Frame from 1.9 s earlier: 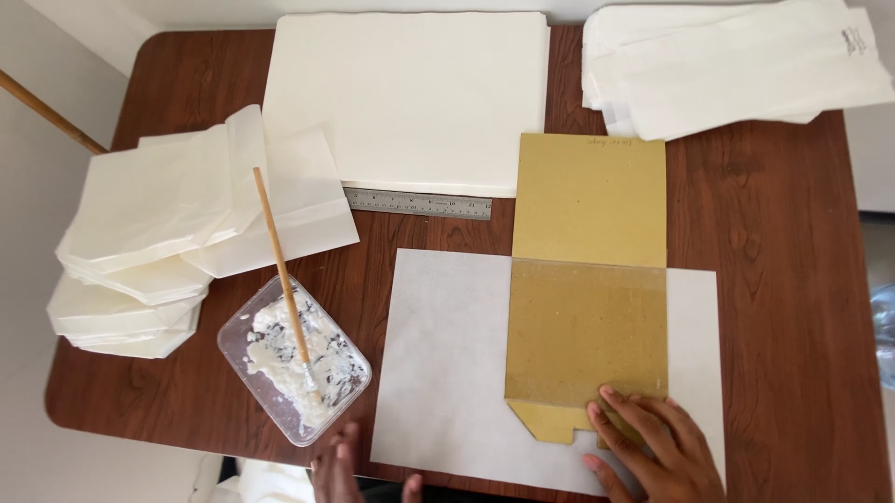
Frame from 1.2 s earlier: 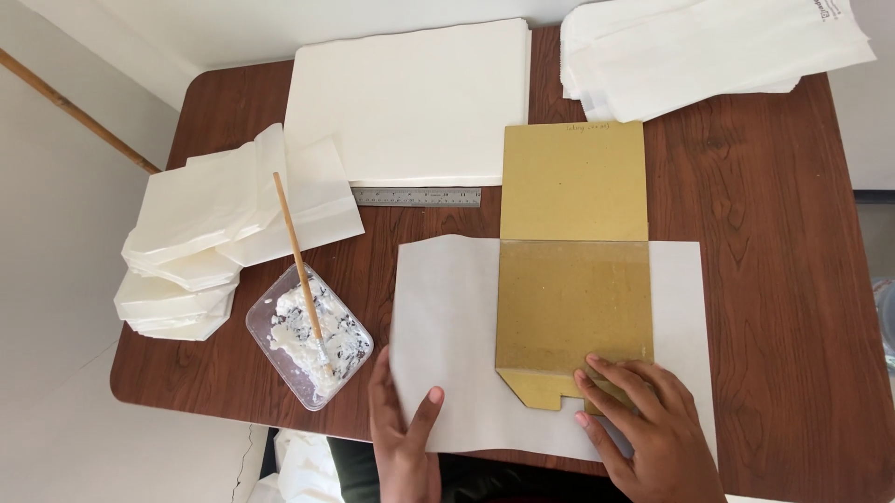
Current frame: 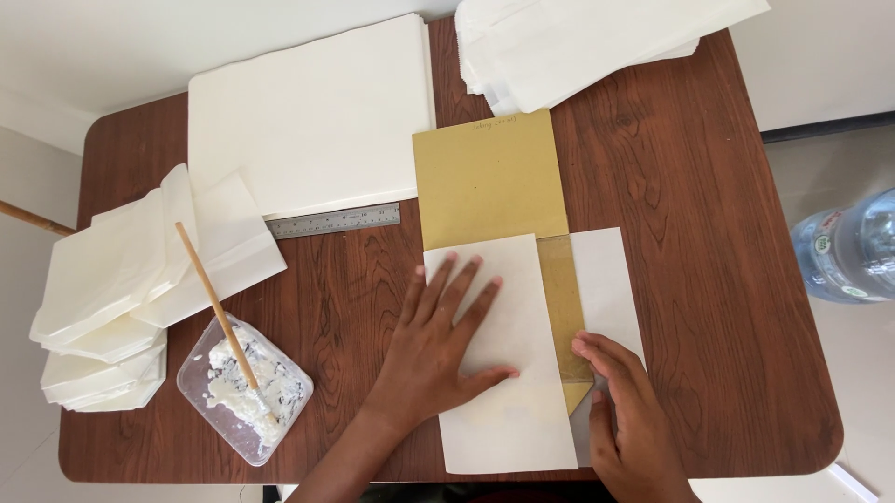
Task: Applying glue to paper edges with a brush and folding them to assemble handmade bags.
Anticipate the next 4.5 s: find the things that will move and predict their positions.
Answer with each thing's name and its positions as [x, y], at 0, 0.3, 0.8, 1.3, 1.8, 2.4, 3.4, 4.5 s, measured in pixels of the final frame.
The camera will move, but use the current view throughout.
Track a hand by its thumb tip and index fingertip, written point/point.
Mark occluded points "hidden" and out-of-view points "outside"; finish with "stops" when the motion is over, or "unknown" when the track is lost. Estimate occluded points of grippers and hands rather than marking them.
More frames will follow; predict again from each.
left hand: [517, 365]/[500, 286] [527, 400]/[507, 287] [499, 341]/[503, 291] [498, 335]/[517, 286] [499, 336]/[513, 283] [497, 336]/[510, 282] [501, 336]/[505, 268] [517, 374]/[509, 271]
right hand: [606, 397]/[575, 342] [601, 394]/[583, 336] [592, 387]/[578, 339] [565, 398]/[567, 347] [440, 502]/[411, 411] outside/[413, 485] outside/[409, 453] [559, 322]/[537, 284]

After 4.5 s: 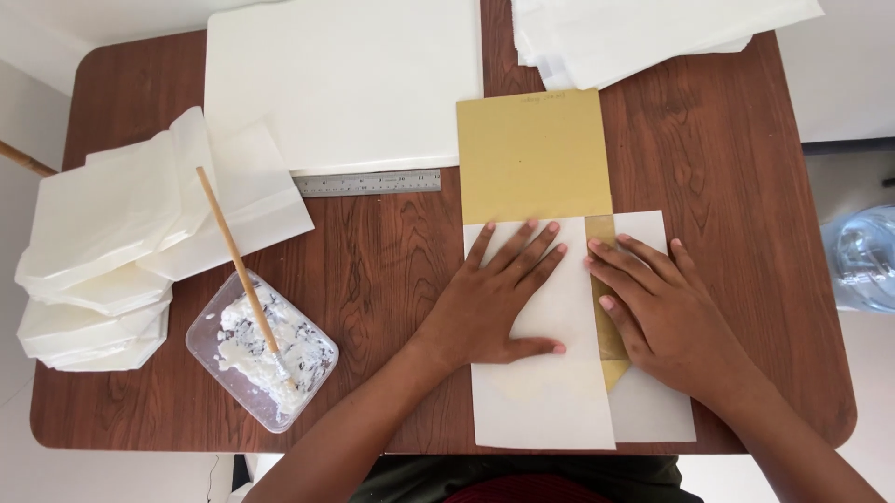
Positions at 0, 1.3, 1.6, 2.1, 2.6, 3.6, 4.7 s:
white paper sheet: [566, 331] [565, 338] [560, 338] [549, 344] [542, 341] [544, 331] [537, 337]
left hand: [566, 351]/[564, 248] [575, 391]/[571, 246] [573, 393]/[568, 249] [570, 389]/[567, 250] [575, 343]/[569, 245] [598, 349]/[581, 248] [602, 350]/[558, 297]
right hand: [609, 303]/[587, 264] [633, 375]/[650, 306] [647, 403]/[678, 324] [640, 315]/[613, 268] [592, 326]/[582, 271] [612, 455]/[621, 412] [618, 446]/[592, 439]

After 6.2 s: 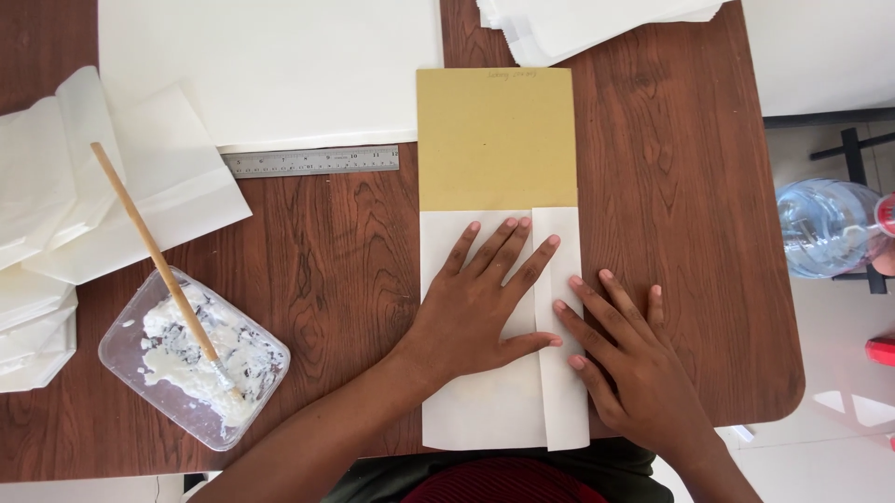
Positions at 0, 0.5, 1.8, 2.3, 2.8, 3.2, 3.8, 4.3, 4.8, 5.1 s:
left hand: [563, 340]/[554, 240] [553, 315]/[560, 243] [553, 326]/[550, 247] [549, 323]/[546, 246] [549, 323]/[545, 248] [547, 319]/[545, 240] [547, 316]/[533, 231] [543, 322]/[536, 232] stops
right hand: [575, 358]/[557, 310] [570, 366]/[553, 306] [585, 321]/[575, 263] [519, 464]/[556, 340] outside/[546, 447] [568, 384]/[569, 313] outside/[570, 427] [542, 295]/[550, 234] [512, 472]/[550, 361] outside/[556, 446]

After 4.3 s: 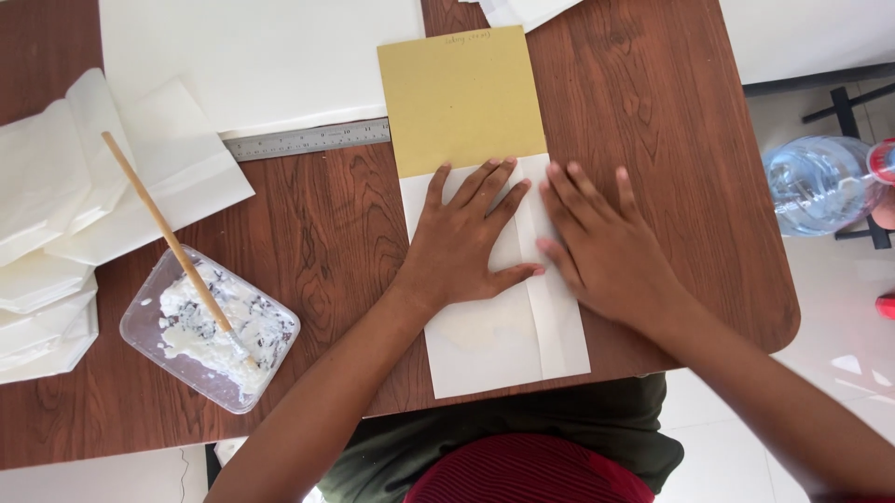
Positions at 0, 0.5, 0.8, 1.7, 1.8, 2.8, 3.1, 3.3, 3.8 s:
white paper sheet: [492, 272] [489, 271] [497, 275] [492, 279] [491, 281] [516, 278] [512, 276] [514, 288] [514, 293]
left hand: [542, 268]/[528, 183] [543, 265]/[525, 180] [547, 268]/[528, 183] [544, 275]/[512, 185] [544, 280]/[503, 193] [515, 252]/[502, 203] [523, 249]/[509, 204] [533, 255]/[529, 199] [523, 238]/[522, 203]
right hand: [538, 242]/[541, 183] [522, 411]/[550, 301] [539, 497]/[562, 379] [549, 406]/[553, 365] [541, 401]/[551, 360] [623, 339]/[642, 290] [573, 290]/[561, 266] [398, 295]/[420, 295] [123, 253]/[157, 245]

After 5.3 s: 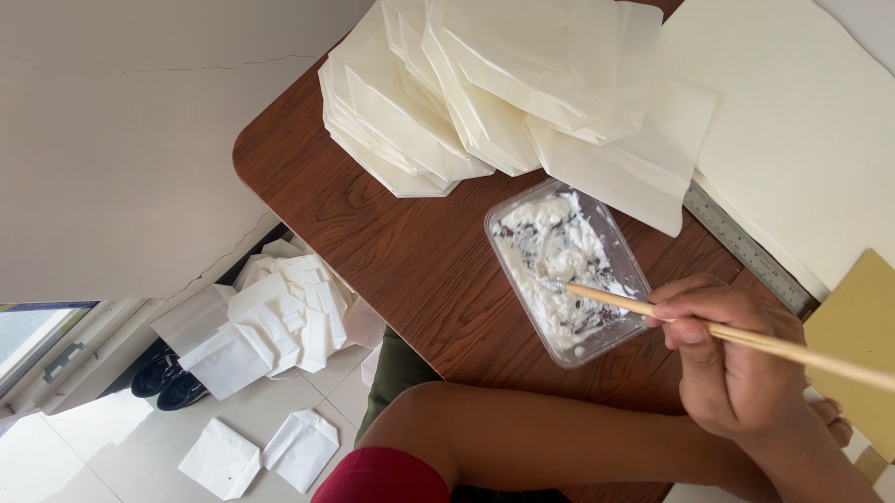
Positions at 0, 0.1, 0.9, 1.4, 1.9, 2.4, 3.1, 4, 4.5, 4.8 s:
white paper sheet: hidden [712, 494] [733, 498] outside outside outside stops
wooden glue brush: [727, 333] [733, 326] [857, 307] outside outside outside outside outside outside outside
clear plastic glue tub: [571, 272] [567, 292] [561, 298] stops
right hand: [683, 322]/[667, 309] [697, 317]/[674, 312] outside/[838, 312] outside outside outside outside outside outside outside

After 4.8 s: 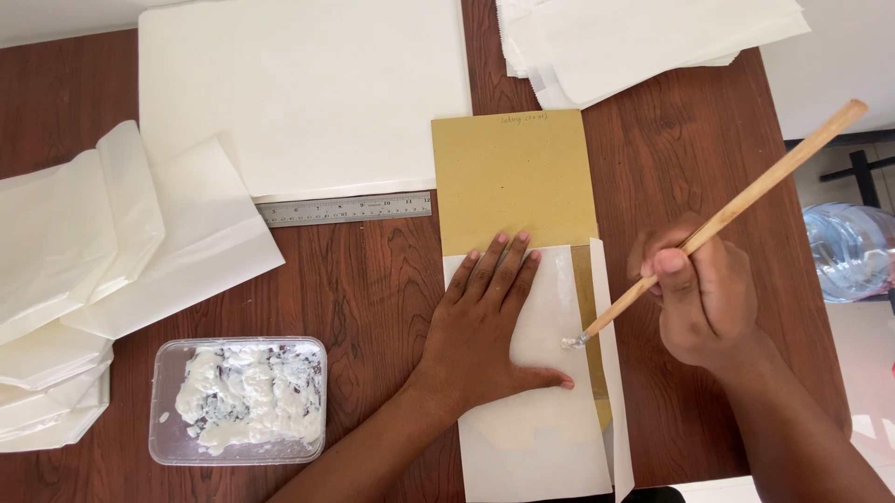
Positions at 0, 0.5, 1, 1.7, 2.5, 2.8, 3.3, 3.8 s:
wooden glue brush: [716, 224] [727, 327] [708, 366] [725, 317] [729, 234] [765, 409] [687, 268] [753, 297]
left hand: [575, 388]/[535, 251] [574, 388]/[534, 250] [574, 389]/[538, 252] [572, 395]/[536, 253] [569, 412]/[540, 253] [562, 430]/[546, 258] stops
right hand: [670, 254]/[651, 268] [648, 310]/[643, 297] [640, 335]/[634, 323] [641, 311]/[633, 310] [668, 266]/[645, 276] [699, 392]/[676, 373] [659, 305]/[635, 322] [689, 301]/[665, 298]

